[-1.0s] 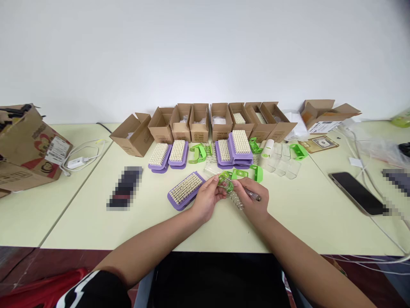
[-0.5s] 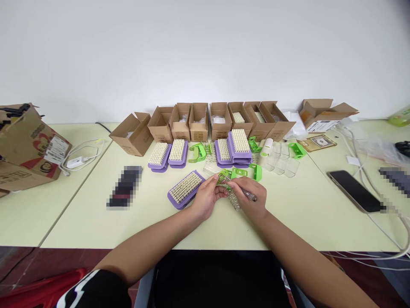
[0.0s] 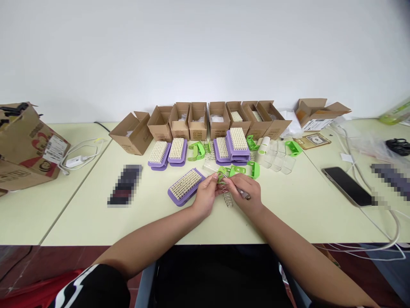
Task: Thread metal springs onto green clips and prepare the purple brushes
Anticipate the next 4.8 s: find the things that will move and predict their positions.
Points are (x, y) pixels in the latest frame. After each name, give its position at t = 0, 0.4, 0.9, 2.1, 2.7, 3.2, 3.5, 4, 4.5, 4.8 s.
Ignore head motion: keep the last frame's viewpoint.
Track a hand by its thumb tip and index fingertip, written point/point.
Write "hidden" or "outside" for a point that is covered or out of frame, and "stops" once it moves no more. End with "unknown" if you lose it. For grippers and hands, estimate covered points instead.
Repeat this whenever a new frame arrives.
small green plastic clip: (221, 178) (228, 177) (231, 175) (229, 171) (227, 168) (226, 170) (226, 172) (216, 164) (212, 141) (209, 146)
metal coil spring: (227, 195) (242, 186) (249, 187) (243, 192) (228, 193) (229, 194) (235, 194) (239, 188) hidden hidden
slim gray screwdriver: (242, 192) (253, 167) (254, 159) (254, 163) (252, 165) (277, 171) (266, 179) (254, 188) (271, 166) (261, 173)
left hand: (220, 174)/(224, 178) (224, 177)/(228, 176) (227, 178)/(231, 178) (224, 174)/(227, 173) (223, 174)/(226, 170) (221, 172)/(224, 169) (222, 174)/(225, 171) (216, 166)/(219, 169) (212, 146)/(211, 146) (211, 150)/(211, 142)
right hand: (227, 182)/(226, 187) (233, 163)/(237, 177) (237, 157)/(237, 168) (237, 160)/(236, 171) (236, 162)/(234, 173) (260, 159)/(251, 168) (253, 187)/(240, 176) (256, 187)/(251, 185) (257, 166)/(254, 165) (251, 174)/(242, 163)

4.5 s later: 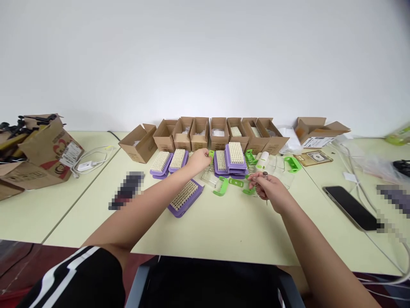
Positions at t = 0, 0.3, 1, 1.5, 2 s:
small green plastic clip: (211, 154) (207, 158) (199, 159) hidden hidden
slim gray screwdriver: (265, 181) (255, 188) (225, 182) (217, 172) (203, 195)
left hand: (211, 159)/(210, 159) (210, 163)/(210, 155) (198, 174)/(193, 162) (210, 156)/(208, 155) (207, 156)/(202, 151)
right hand: (251, 181)/(250, 180) (245, 188)/(238, 177) (226, 184)/(223, 173) (213, 174)/(210, 157) (203, 195)/(194, 183)

